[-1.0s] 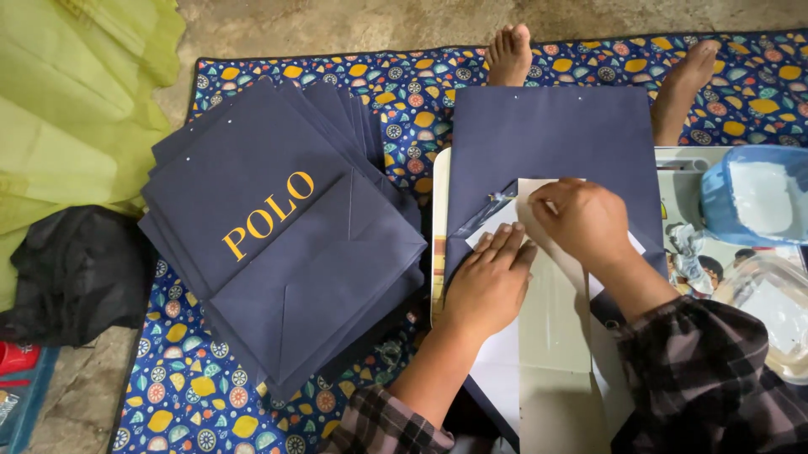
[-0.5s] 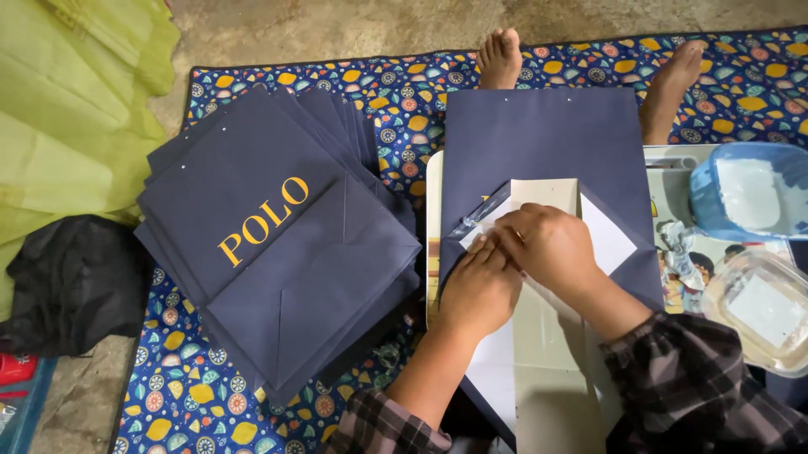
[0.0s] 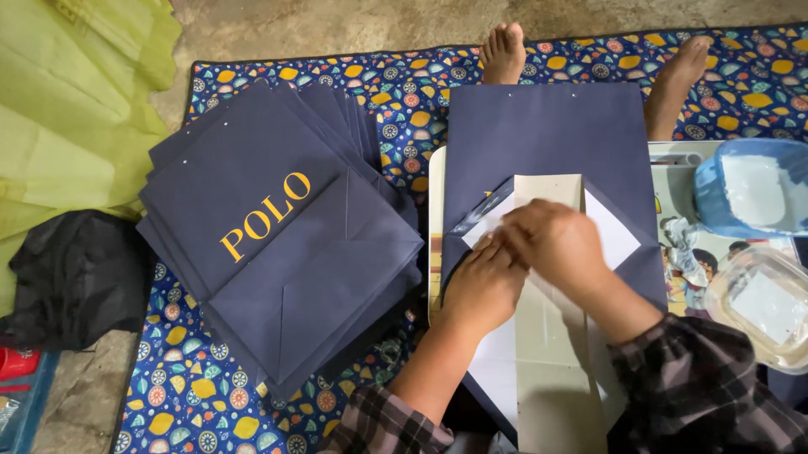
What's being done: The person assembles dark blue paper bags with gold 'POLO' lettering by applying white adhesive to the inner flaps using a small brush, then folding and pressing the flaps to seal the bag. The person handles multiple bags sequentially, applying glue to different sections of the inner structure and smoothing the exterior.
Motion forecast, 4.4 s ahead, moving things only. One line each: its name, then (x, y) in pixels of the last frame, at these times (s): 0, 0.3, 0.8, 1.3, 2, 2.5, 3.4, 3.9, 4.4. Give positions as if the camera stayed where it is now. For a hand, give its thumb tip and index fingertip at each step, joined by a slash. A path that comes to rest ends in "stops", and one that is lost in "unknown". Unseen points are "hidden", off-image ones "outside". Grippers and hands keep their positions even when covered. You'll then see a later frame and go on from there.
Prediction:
small glue brush: (495, 224) (502, 219) (503, 218) (508, 209) (620, 160) (782, 195) (779, 191) (581, 186) hidden
right hand: (511, 228)/(511, 221) (518, 223)/(520, 222) (519, 224)/(519, 223) (522, 214)/(520, 212) (652, 185)/(645, 175) outside/(804, 198) outside (605, 194)/(606, 184) (550, 180)/(552, 179)

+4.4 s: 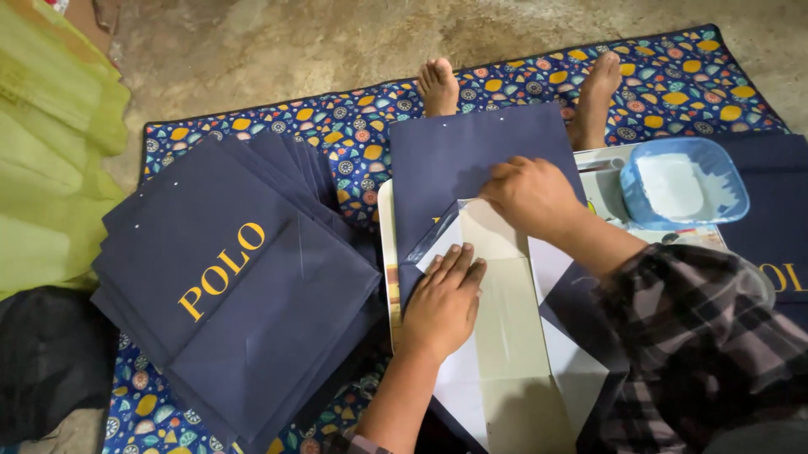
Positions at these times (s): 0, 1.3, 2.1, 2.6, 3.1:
small glue brush: hidden (499, 197) (476, 197) (490, 195) (551, 174)
right hand: (491, 197)/(493, 196) (516, 198)/(520, 193) (483, 188)/(492, 187) (504, 182)/(511, 188) (578, 168)/(571, 166)

